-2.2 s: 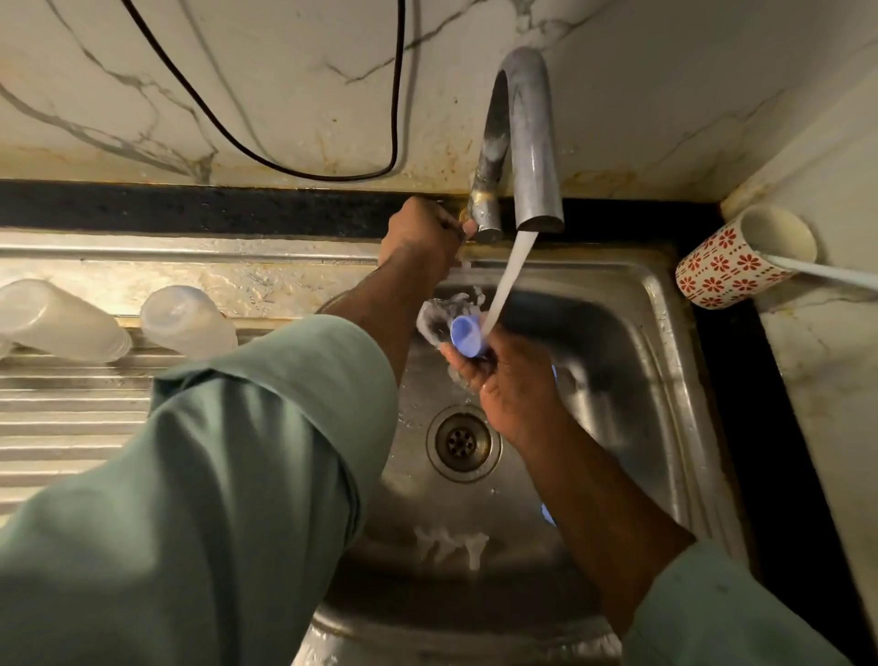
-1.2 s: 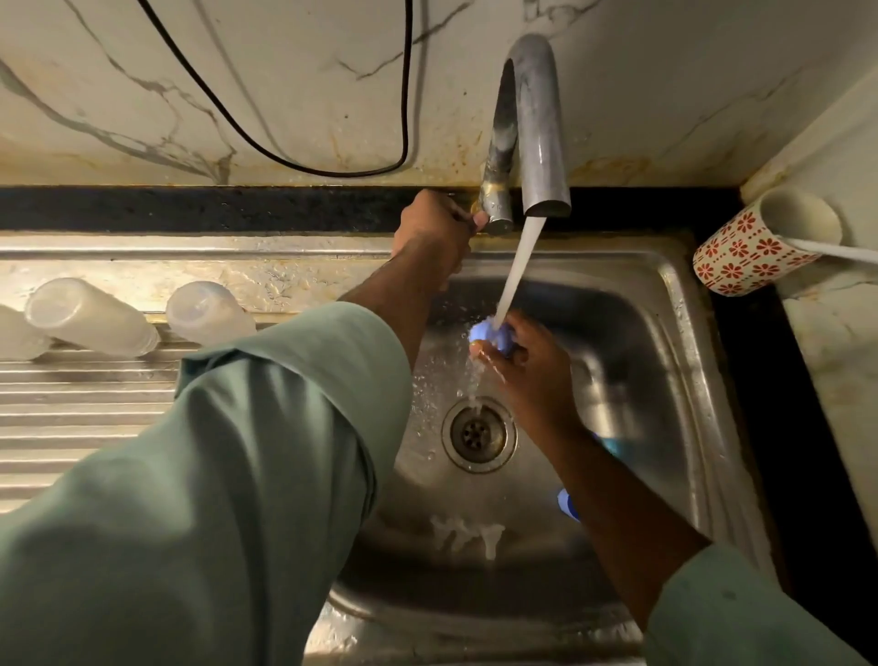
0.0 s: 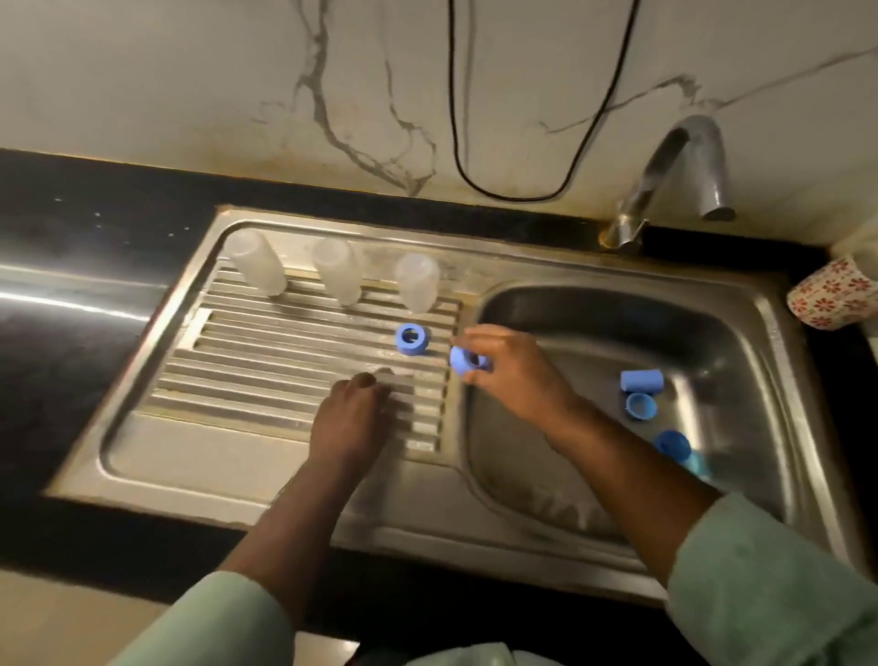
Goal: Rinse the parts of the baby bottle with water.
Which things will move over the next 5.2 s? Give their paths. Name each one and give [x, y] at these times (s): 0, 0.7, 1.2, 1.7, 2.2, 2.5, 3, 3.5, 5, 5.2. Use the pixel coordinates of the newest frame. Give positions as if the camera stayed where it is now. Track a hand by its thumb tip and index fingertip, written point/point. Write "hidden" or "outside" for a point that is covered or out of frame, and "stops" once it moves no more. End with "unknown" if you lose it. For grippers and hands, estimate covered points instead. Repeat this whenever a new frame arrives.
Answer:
periwinkle bottle collar ring: [466, 360] [391, 377] stops
light blue bottle collar ring: [641, 405] [641, 405] [643, 401] [621, 388] [611, 351] [612, 341] [606, 339] [600, 346] [597, 354] [598, 358]
chrome tap handle: [637, 233] [637, 233] [637, 233] [637, 233] [610, 240] [607, 243] [605, 244] stops
left hand: [384, 413]/[387, 395] [419, 407]/[419, 411] [588, 415]/[589, 408] [638, 260]/[614, 243] [602, 243]/[607, 244] [603, 241]/[600, 240] [599, 244]/[600, 243] [605, 238]/[601, 244] stops
right hand: [474, 379]/[461, 360] [469, 408]/[465, 389] [656, 414]/[644, 400] [626, 389]/[629, 396] [611, 351]/[613, 337] [610, 339]/[611, 328] [613, 332]/[602, 334] [611, 342]/[606, 335] [595, 368]/[593, 338] [600, 373]/[595, 340]

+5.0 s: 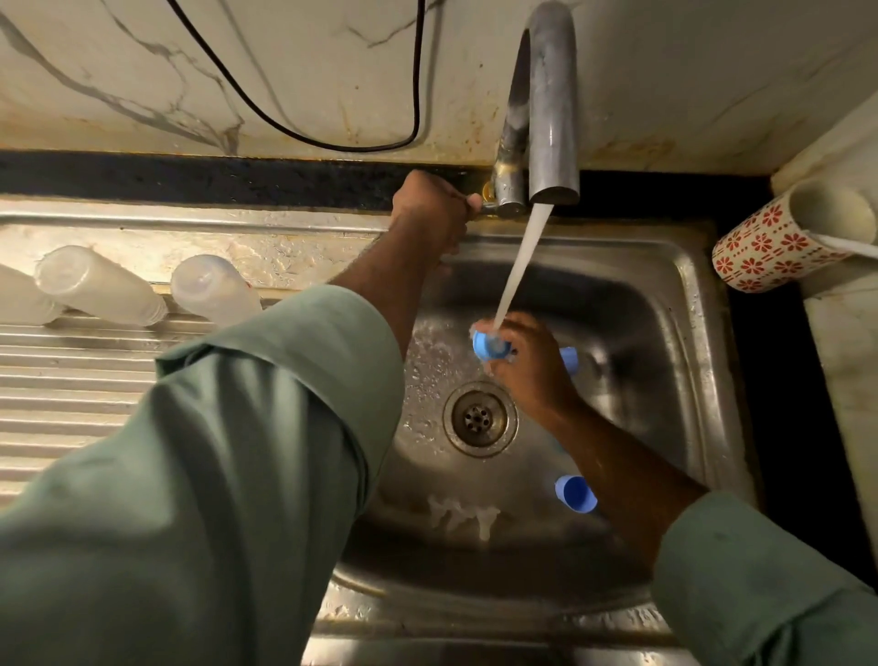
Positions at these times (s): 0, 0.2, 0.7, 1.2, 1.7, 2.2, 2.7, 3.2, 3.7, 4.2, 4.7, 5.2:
light blue bottle collar ring: [490, 345] [492, 349] [477, 327] [492, 331] [513, 291] [489, 420] [138, 421] [199, 478] [199, 478] [199, 478] hidden hidden
clear silicone bottle nipple: [486, 520] [486, 520] [486, 520] [486, 520] [486, 520] [486, 520] [488, 511] [491, 502] [493, 492] [494, 498] [491, 335] [491, 340]
chrome tap handle: [479, 207] [479, 207] [479, 207] [479, 205] [510, 206] [510, 192] [510, 192] [510, 192] [510, 192] [510, 192] [511, 195] [483, 205]
left hand: [479, 196]/[471, 209] [480, 197]/[470, 209] [481, 198]/[471, 210] [476, 203]/[465, 214] [495, 229]/[511, 229] [359, 421]/[365, 414] [122, 484]/[122, 463] [93, 469]/[109, 457] [405, 502]/[417, 479] [426, 457]/[425, 444] [554, 186]/[514, 174] [481, 202]/[477, 201]
right hand: [487, 363]/[484, 326] [495, 367]/[488, 327] [462, 337]/[477, 324] [477, 345]/[485, 324] [500, 332]/[502, 287] [471, 401]/[477, 375] [143, 446]/[114, 405] [193, 512]/[168, 447] [476, 531]/[470, 508] [501, 504]/[498, 487] [481, 353]/[488, 341] [482, 339]/[483, 321]

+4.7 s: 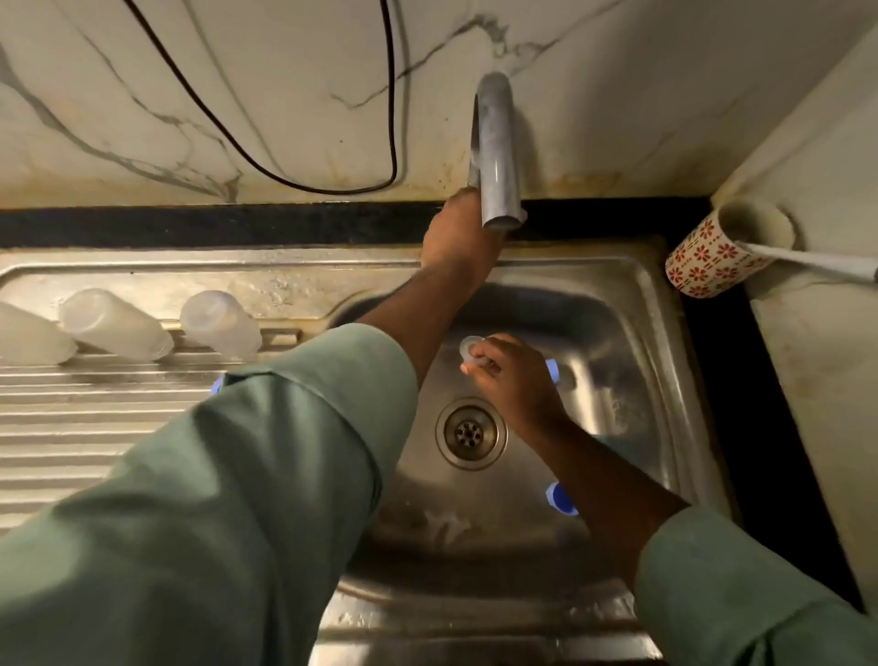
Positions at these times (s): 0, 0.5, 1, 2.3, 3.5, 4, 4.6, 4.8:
clear silicone bottle nipple: [475, 350] [476, 354] [474, 361] [462, 368] [466, 358] [494, 299] [234, 379] [145, 401]
chrome tap handle: [480, 224] [458, 234] [458, 230] [457, 233] [459, 228] [484, 217] stops
left hand: [515, 214]/[482, 206] [455, 231]/[451, 231] [460, 228]/[449, 228] [460, 234]/[453, 232] [458, 226]/[454, 227] [441, 321]/[450, 309] [191, 429]/[206, 419] [128, 447]/[136, 447]
right hand: [464, 365]/[470, 354] [465, 353]/[465, 337] [464, 368]/[466, 363] [444, 358]/[469, 360] [453, 359]/[460, 353] [494, 323]/[487, 316] [230, 385]/[220, 370] [135, 401]/[125, 386]

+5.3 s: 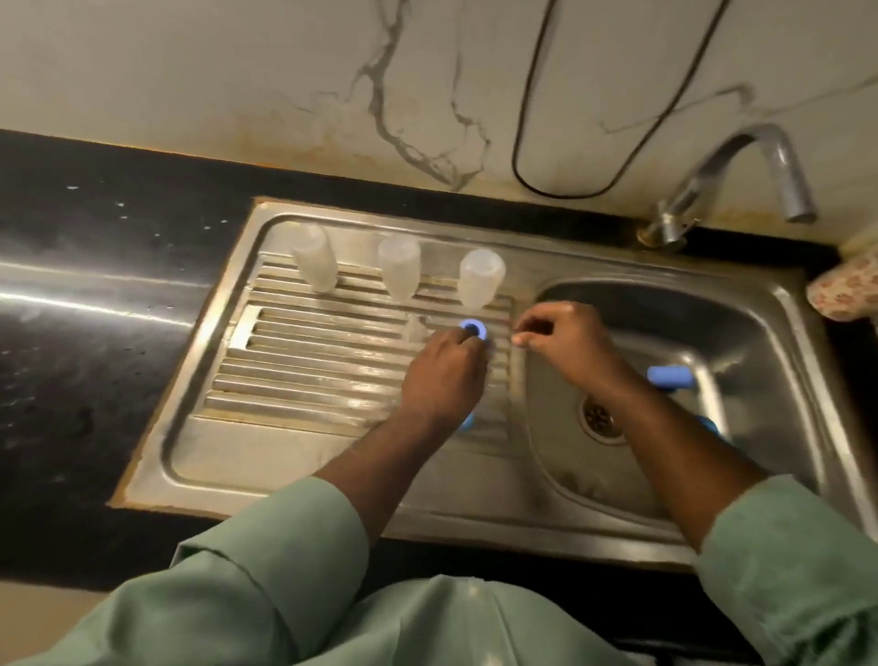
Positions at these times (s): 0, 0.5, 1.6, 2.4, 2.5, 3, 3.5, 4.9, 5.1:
clear silicone bottle nipple: hidden hidden [657, 327] [639, 342] [638, 343] [626, 344] [625, 343] [661, 327] [706, 294]
chrome tap handle: [686, 228] [686, 228] [655, 243] [651, 244] [650, 245] [649, 244] [646, 246] [689, 231] [685, 236]
left hand: [476, 355]/[471, 359] [609, 423]/[601, 416] [649, 241]/[663, 241] [648, 241]/[655, 242] [649, 242]/[657, 242] [649, 239]/[657, 241] [652, 238]/[649, 242] [696, 230]/[700, 226] [691, 240]/[697, 242]
right hand: [518, 343]/[515, 334] [617, 494]/[617, 483] [653, 333]/[658, 315] [643, 336]/[640, 338] [637, 337]/[631, 339] [632, 343]/[624, 342] [626, 337]/[627, 351] [658, 331]/[662, 329] [713, 292]/[705, 285]

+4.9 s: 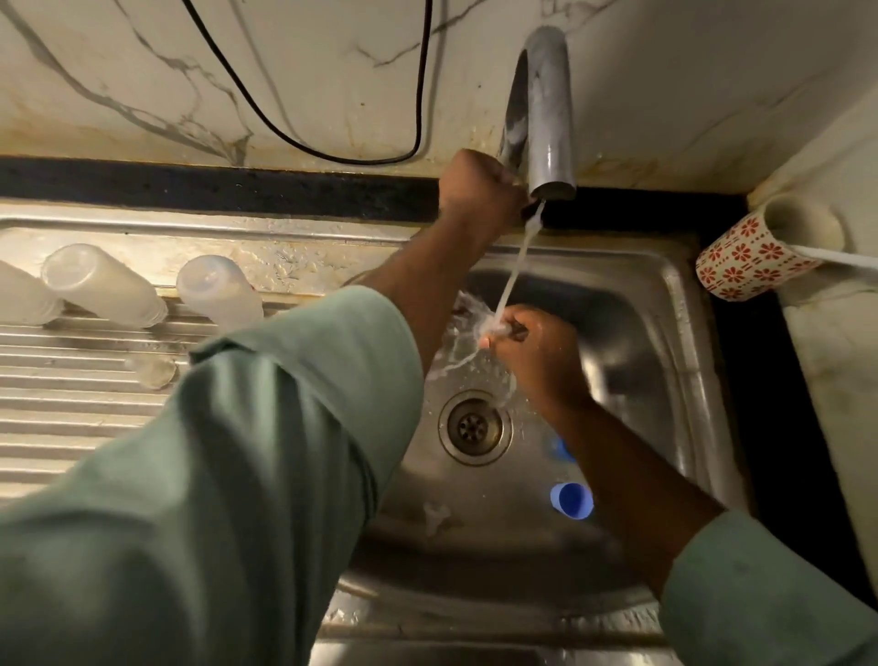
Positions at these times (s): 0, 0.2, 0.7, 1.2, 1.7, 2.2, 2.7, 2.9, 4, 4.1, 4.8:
clear silicone bottle nipple: [491, 330] [518, 291] [462, 385] [119, 410] stops
clear silicone bottle nipple: [436, 518] [436, 518] [436, 518] [436, 518] [436, 518] [436, 518] [476, 374] [493, 347] [487, 332] [483, 348] [468, 366]
chrome tap handle: [519, 196] [506, 205] [509, 200] [509, 200] [509, 200] [509, 200] [509, 200] [527, 206] [477, 216] stops
left hand: [517, 196]/[517, 191] [498, 213]/[509, 215] [329, 405]/[329, 392] [84, 482]/[99, 454] [83, 467]/[106, 451] [400, 483]/[408, 464] [467, 273]/[464, 240] [545, 209]/[510, 197] [476, 205]/[468, 210] stops
right hand: [483, 337]/[489, 333] [521, 288]/[511, 279] [460, 389]/[465, 381] [111, 426]/[89, 394] [110, 419]/[88, 388] [439, 527]/[435, 503] [469, 386]/[475, 374] [490, 365]/[495, 356] [479, 348]/[495, 325] [474, 352]/[484, 334] [470, 363]/[468, 369]

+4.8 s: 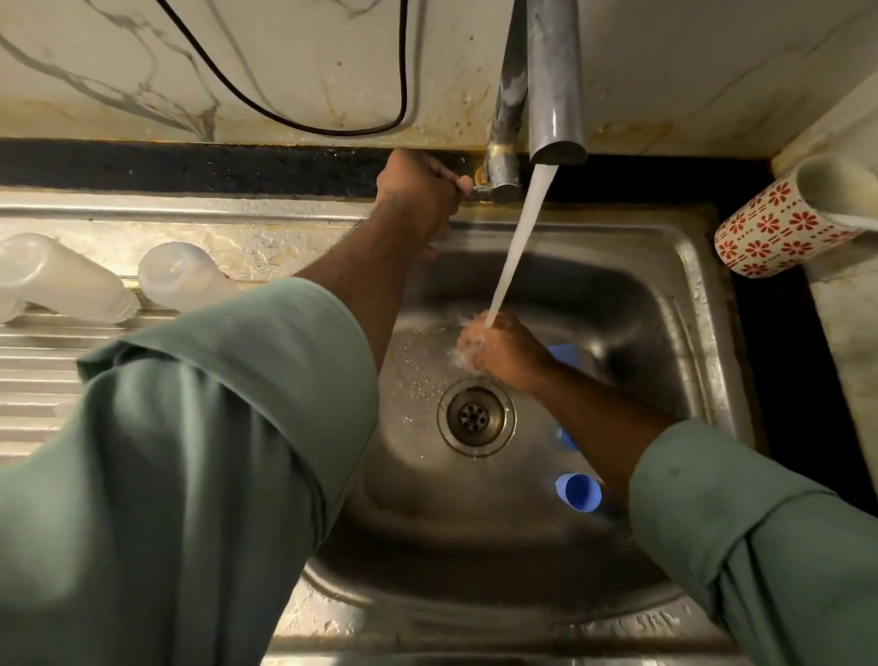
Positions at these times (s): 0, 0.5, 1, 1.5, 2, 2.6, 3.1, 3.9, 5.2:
clear silicone bottle nipple: [466, 354] [463, 351] [462, 340] [474, 339] [476, 333] [483, 323] [514, 396] [45, 479] [52, 493]
chrome tap handle: [472, 188] [470, 189] [471, 189] [470, 189] [471, 188] [480, 181] [508, 173] stops
left hand: [470, 182]/[461, 187] [467, 184]/[459, 188] [468, 182]/[455, 184] [467, 183]/[457, 185] [468, 182]/[458, 187] [474, 171]/[471, 177] [431, 326]/[438, 319] [16, 514]/[42, 482] [495, 472]/[488, 458]
right hand: [468, 352]/[467, 358] [474, 351]/[464, 347] [459, 334]/[456, 340] [471, 354]/[473, 333] [479, 324]/[473, 329] [484, 338]/[486, 323] [512, 376]/[507, 373] [41, 477]/[24, 457] [568, 492]/[561, 483]

